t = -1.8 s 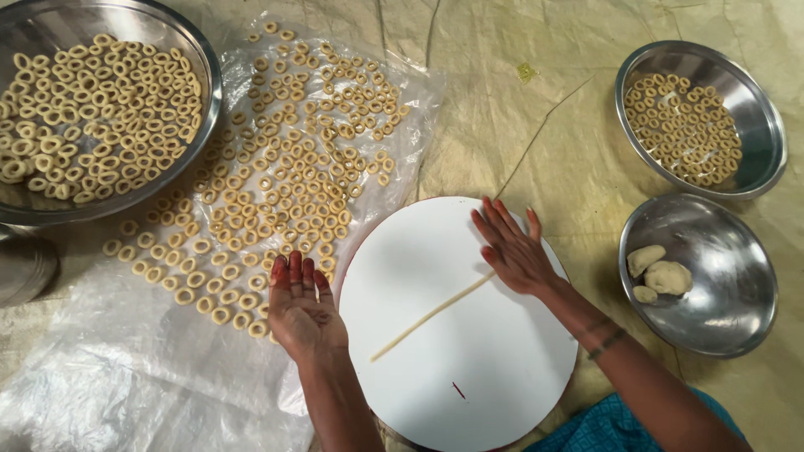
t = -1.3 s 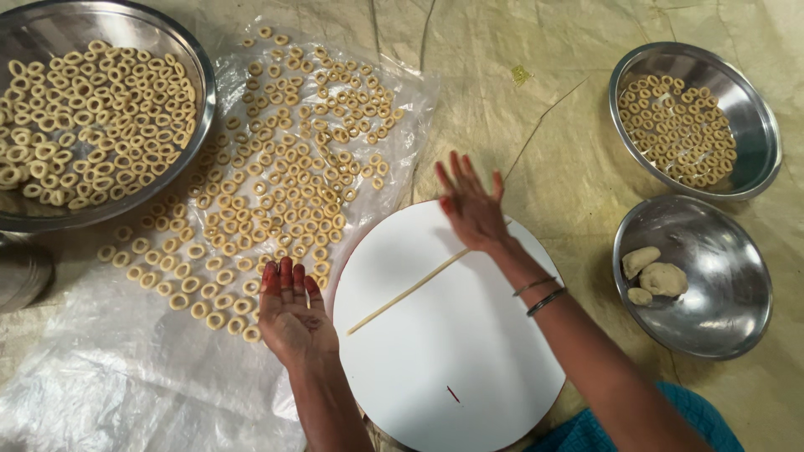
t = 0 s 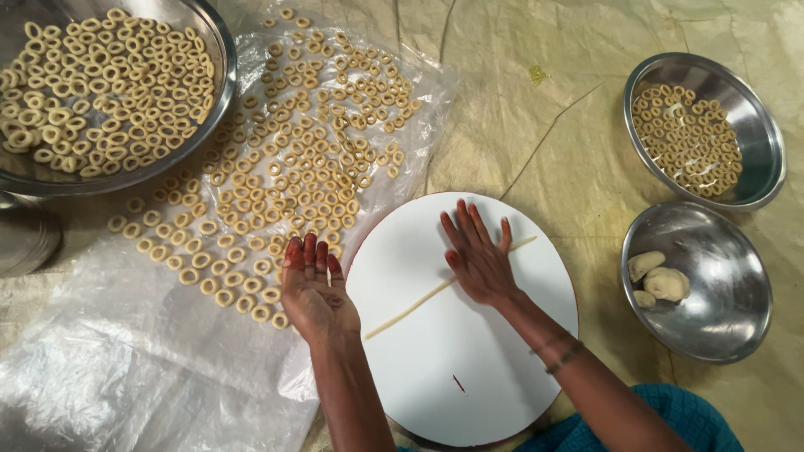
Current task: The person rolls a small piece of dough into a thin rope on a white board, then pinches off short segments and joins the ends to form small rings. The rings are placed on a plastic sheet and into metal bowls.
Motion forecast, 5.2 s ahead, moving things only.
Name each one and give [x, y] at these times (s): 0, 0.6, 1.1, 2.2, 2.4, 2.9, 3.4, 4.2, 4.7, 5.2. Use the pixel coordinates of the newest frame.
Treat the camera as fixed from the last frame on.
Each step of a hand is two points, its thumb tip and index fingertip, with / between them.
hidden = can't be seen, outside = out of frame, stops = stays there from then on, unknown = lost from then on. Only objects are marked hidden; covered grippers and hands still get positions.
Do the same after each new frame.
thin dough rope: [448, 282] [447, 285] [435, 265] [449, 291] [448, 284] [442, 290] [437, 284] [445, 298] [434, 265] [439, 263]
left hand: [291, 255]/[297, 240] [291, 254]/[297, 240] [292, 257]/[293, 241] [269, 269]/[274, 245] [265, 269]/[269, 247] [259, 270]/[262, 249] [251, 275]/[258, 248] [254, 276]/[263, 249] [254, 275]/[264, 250] [261, 270]/[269, 248]
right hand: [444, 252]/[446, 213] [426, 271]/[422, 229] [394, 218]/[395, 181] [368, 319]/[362, 276] [358, 298]/[353, 253] [356, 311]/[351, 265] [351, 324]/[340, 278] [353, 341]/[342, 296] [360, 282]/[355, 239] [361, 261]/[355, 219]

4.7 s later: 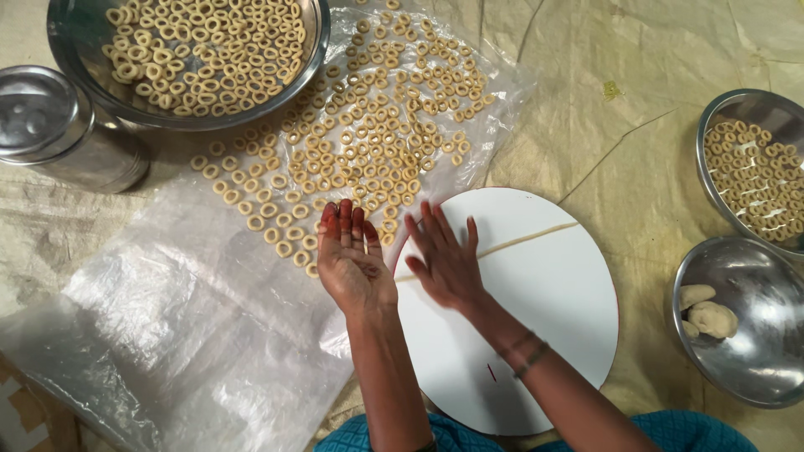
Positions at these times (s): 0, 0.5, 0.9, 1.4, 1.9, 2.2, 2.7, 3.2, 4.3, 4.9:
thin dough rope: [482, 254] [487, 253] [485, 278] [482, 263] [488, 292] [480, 270] [484, 301] [481, 279] [486, 309] [480, 268]
left hand: [323, 226]/[332, 206] [330, 223]/[337, 205] [338, 223]/[342, 203] [340, 221]/[344, 205] stops
right hand: [408, 258]/[411, 216] [412, 238]/[414, 198] [449, 268]/[451, 228] [457, 209]/[461, 174] [488, 271]/[487, 233] [478, 215]/[479, 178] [523, 264]/[521, 231] [519, 206]/[521, 176] [550, 260]/[552, 225] [498, 240]/[497, 203]

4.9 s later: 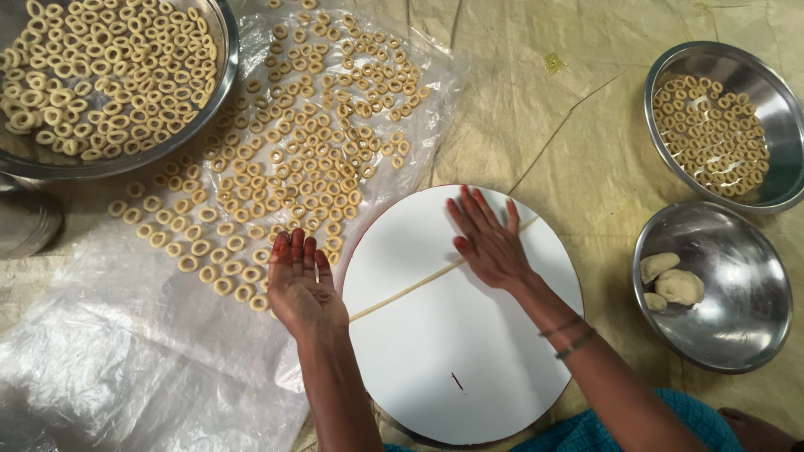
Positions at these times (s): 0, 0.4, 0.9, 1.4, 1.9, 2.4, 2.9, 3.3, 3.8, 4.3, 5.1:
thin dough rope: [441, 272] [445, 285] [445, 301] [437, 275] [436, 299] [451, 284] [455, 283] [457, 280] [467, 279] [469, 267] [460, 275]
left hand: [278, 251]/[283, 235] [286, 251]/[289, 234] [280, 251]/[286, 234] [275, 250]/[280, 232] [277, 253]/[283, 234] [418, 252]/[399, 239] [428, 295]/[424, 295] [439, 296]/[427, 282] [446, 290]/[440, 285] [452, 290]/[454, 263] [341, 227]/[334, 210]
right hand: [454, 242]/[452, 200] [469, 246]/[470, 208] [443, 281]/[442, 233] [412, 229]/[419, 189] [509, 258]/[508, 234] [520, 251]/[515, 235] [520, 244]/[520, 236] [520, 243]/[517, 240] [525, 232]/[517, 232] [541, 222]/[533, 220] [528, 232]/[533, 212]

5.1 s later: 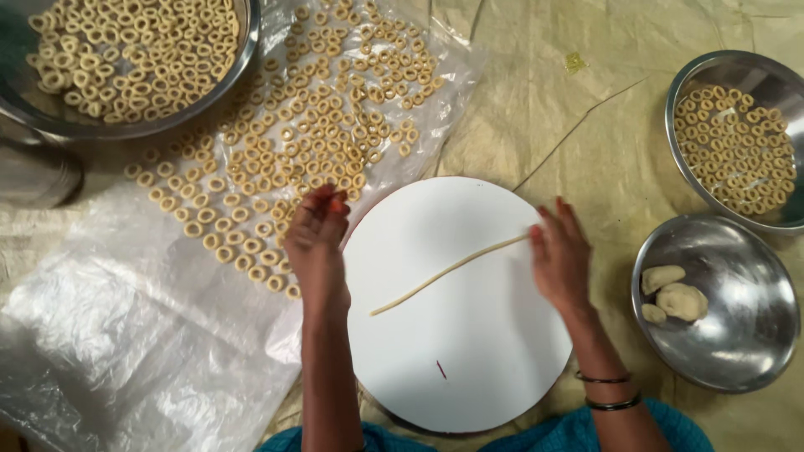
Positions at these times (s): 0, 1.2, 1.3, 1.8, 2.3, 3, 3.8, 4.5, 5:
thin dough rope: [457, 265] [443, 278] [442, 269] [449, 279] [463, 260] [457, 248] stops
left hand: [340, 203]/[335, 188] [290, 213]/[290, 200] [291, 215]/[292, 201] [289, 214]/[291, 202] [286, 214]/[291, 201] [321, 208]/[328, 198] [463, 259]/[451, 229] [476, 264]/[474, 249] [493, 304]/[486, 261]
right hand: [533, 230]/[541, 210] [367, 291]/[358, 247] [353, 264]/[351, 219] [363, 300]/[356, 254] [431, 248]/[439, 208] [483, 292]/[484, 285] [559, 246]/[487, 245] [556, 258]/[478, 260] [493, 303]/[490, 300]

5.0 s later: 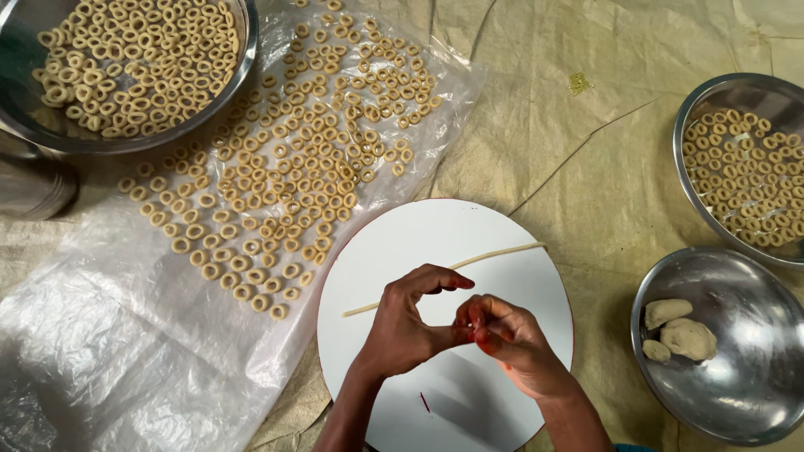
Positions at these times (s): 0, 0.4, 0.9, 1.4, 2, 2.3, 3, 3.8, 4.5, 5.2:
thin dough rope: [448, 269] [448, 269] [448, 269] [448, 269] [439, 279] [451, 274] [465, 268] [465, 265] [467, 264] [475, 264]
left hand: [475, 337]/[470, 291] [472, 341]/[463, 282] [402, 275]/[393, 250] [362, 305]/[353, 281] [352, 306]/[356, 302] [383, 310]/[379, 300] [410, 298]/[409, 288] [412, 292]/[400, 302] [414, 291]/[416, 290] [422, 281]/[429, 274]
right hand: [477, 334]/[477, 330] [464, 337]/[474, 339] [544, 278]/[549, 280] [581, 257]/[580, 268] [463, 290]/[464, 281] [419, 312]/[414, 289] [428, 293]/[427, 287] [432, 291]/[429, 284] [436, 289]/[429, 282] [435, 292]/[425, 288]

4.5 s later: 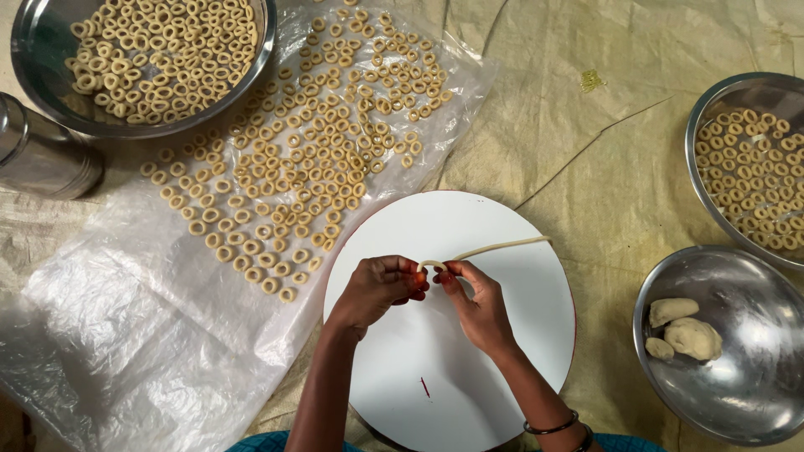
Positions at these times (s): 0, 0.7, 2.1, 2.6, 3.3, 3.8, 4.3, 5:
small dough ring: hidden [433, 260] [425, 254] [413, 243] [400, 230] [386, 239] [372, 247] [372, 243]
left hand: [421, 278]/[423, 277] [429, 269]/[436, 263] [423, 266]/[420, 251] [413, 254]/[419, 250] [386, 243]/[402, 243] [392, 250]/[381, 243] [369, 258]/[367, 249] [368, 252]/[366, 238]
right hand: [442, 277]/[437, 271] [441, 280]/[432, 277] [447, 283]/[440, 279] [420, 304]/[415, 297] [412, 308]/[409, 293] [418, 304]/[414, 292] stops

